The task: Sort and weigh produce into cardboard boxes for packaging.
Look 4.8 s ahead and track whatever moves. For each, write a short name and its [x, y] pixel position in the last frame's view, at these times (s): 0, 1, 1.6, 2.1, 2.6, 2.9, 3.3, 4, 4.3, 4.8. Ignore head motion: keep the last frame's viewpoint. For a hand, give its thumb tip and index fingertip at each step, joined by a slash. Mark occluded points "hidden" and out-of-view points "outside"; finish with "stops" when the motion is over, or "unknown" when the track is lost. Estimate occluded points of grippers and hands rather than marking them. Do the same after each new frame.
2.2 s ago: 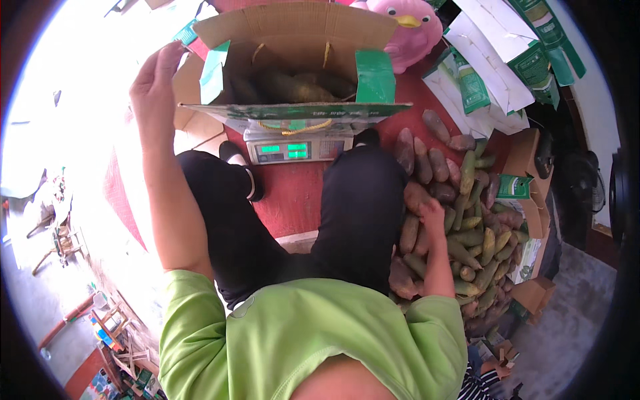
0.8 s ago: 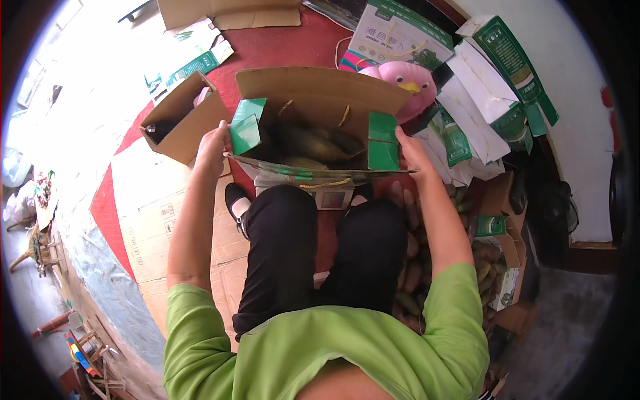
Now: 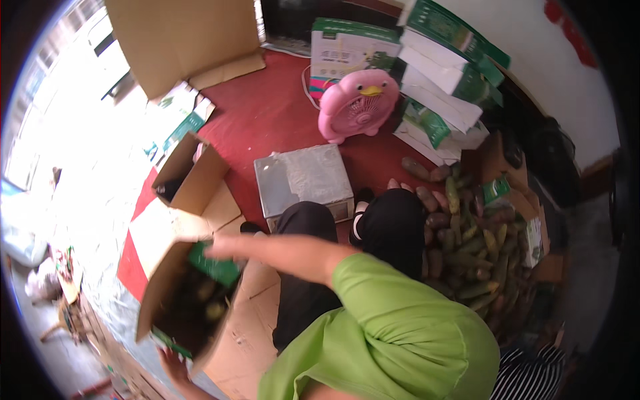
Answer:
green and white cardboard produce box: [192, 298] [204, 353] stops
green and white cardboard produce box: [455, 35] [455, 35] [445, 37] [433, 19] outside [398, 18] [316, 166] [275, 143] [289, 149] [298, 162]
left hand: [156, 355]/[166, 345] [128, 333]/[124, 325] [333, 182]/[338, 169] [326, 185]/[329, 173] [323, 177]/[325, 166] [293, 149]/[298, 146] [222, 170]/[242, 161] [216, 179]/[189, 152] [244, 188]/[250, 167] [309, 189]/[315, 176]
right hand: [201, 260]/[211, 252] [341, 105]/[336, 103] [480, 84]/[481, 83] [473, 49]/[471, 52] outside unknown

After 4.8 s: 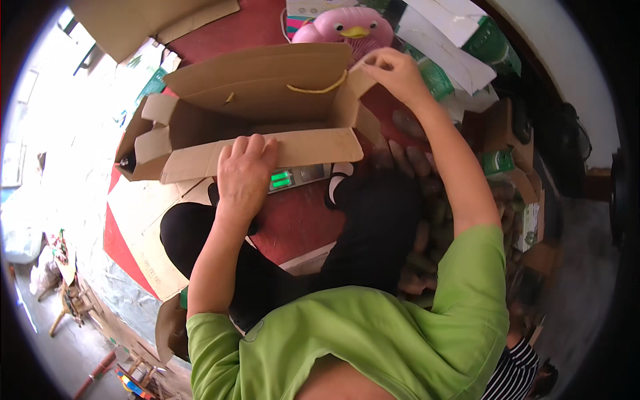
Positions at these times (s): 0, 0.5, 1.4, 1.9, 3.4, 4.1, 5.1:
green and white cardboard produce box: [258, 120] [292, 121] [295, 131] [290, 128] [258, 116] [289, 123] [289, 121]
brownish purple radish: hidden hidden [403, 276] [399, 275] [230, 128] hidden hidden
left hand: [265, 157]/[274, 142] [234, 167]/[255, 138] [231, 161]/[250, 133] [229, 156]/[246, 133] [255, 171]/[266, 142] [237, 166]/[256, 136] [227, 158]/[247, 132]
right hand: [368, 64]/[373, 64] [411, 103]/[409, 97] [415, 271]/[420, 266] [395, 286]/[403, 263] [249, 144]/[234, 113] [358, 105]/[350, 82] [411, 263]/[413, 254]

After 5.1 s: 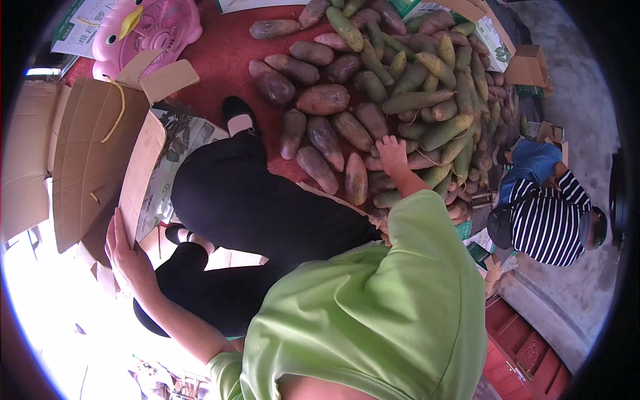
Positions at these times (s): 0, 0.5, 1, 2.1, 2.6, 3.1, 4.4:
green and white cardboard produce box: [125, 170] [126, 171] [128, 169] [142, 165] [134, 160] [124, 189] [147, 164]
dark green radish: [398, 146] [397, 148] [393, 123] [117, 171] stops
long green radish: [416, 101] [416, 101] [416, 101] [416, 101] [416, 101] [416, 101] [47, 138]
left hand: [125, 239]/[115, 209] [127, 242]/[116, 208] [125, 242]/[118, 209] [136, 236]/[123, 208] [130, 242]/[118, 208] [140, 239]/[124, 213] [143, 237]/[129, 211]
right hand: [385, 155]/[381, 145] [384, 154]/[380, 147] [392, 133]/[397, 112] [117, 102]/[122, 73] [356, 110]/[361, 104] [419, 95]/[412, 99] [161, 73]/[135, 27]

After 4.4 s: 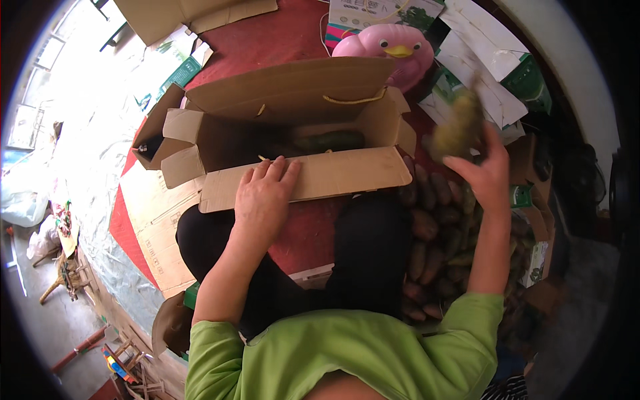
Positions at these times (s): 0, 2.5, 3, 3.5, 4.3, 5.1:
green and white cardboard produce box: [290, 135] [276, 114] [276, 114] [276, 114] [276, 108] [268, 112]
long green radish with yellowish tip: hidden [457, 295] [442, 282] [461, 204] [287, 97] hidden
right hand: [451, 157]/[465, 117] [456, 288]/[455, 294] [444, 279]/[440, 283] [466, 213]/[462, 206] [264, 103]/[272, 102] [463, 263]/[460, 264]

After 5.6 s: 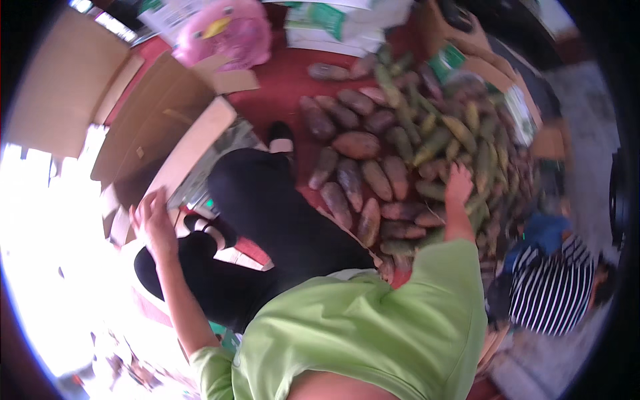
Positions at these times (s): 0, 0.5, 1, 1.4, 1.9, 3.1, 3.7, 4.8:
green and white cardboard produce box: [165, 145] [179, 140] [185, 144] [184, 145] [177, 140] [171, 148] [180, 141] [179, 140]
thick green radish: hidden [465, 162] [408, 80] [231, 59] hidden hidden [177, 157] [177, 157]
pale green radish with thin root: hidden hidden hidden hidden hidden hidden [408, 125] [212, 45]
left hand: [161, 205]/[162, 188] [169, 208]/[168, 185] [176, 208]/[171, 189] [176, 208]/[173, 187] [165, 206]/[166, 185] [144, 202]/[138, 189] [173, 197]/[166, 181] [170, 195]/[161, 182]
right hand: [455, 177]/[457, 164] [459, 172]/[468, 156] [421, 89]/[429, 65] [177, 68]/[175, 38] [134, 172]/[138, 154] [401, 144]/[400, 129] [407, 147]/[406, 133] [238, 28]/outside

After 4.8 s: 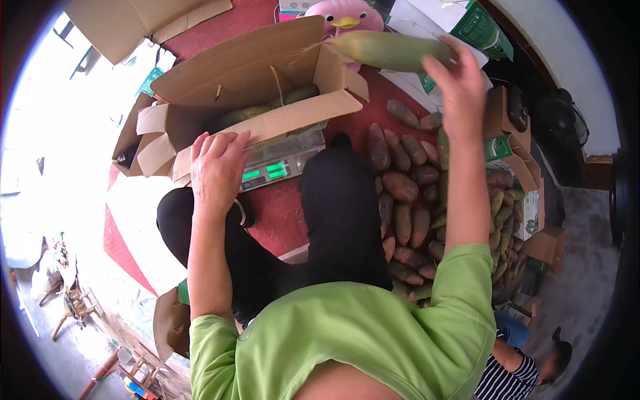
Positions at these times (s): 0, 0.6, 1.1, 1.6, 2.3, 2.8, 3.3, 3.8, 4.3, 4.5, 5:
green and white cardboard produce box: [250, 100] [252, 113] [265, 113] [272, 105] [272, 104] [273, 102] [276, 108] stops
small green radish: hidden hidden hidden [444, 188] [444, 185] [444, 184] [437, 202] [423, 207] [411, 209] stops
left hand: [247, 152]/[247, 134] [241, 149]/[234, 130] [235, 144]/[232, 129] [218, 140]/[219, 127] [203, 145]/[206, 133] [204, 144]/[206, 132] [194, 141]/[199, 126] [198, 137]/[203, 122] stops
right hand: [428, 59]/[439, 40] [401, 160]/[404, 152] [393, 245]/[395, 246] [395, 239]/[397, 240] [436, 197]/[444, 201] [436, 193]/[439, 196] [434, 214]/[433, 219] [419, 219]/[420, 221] [408, 219]/[409, 220] stops

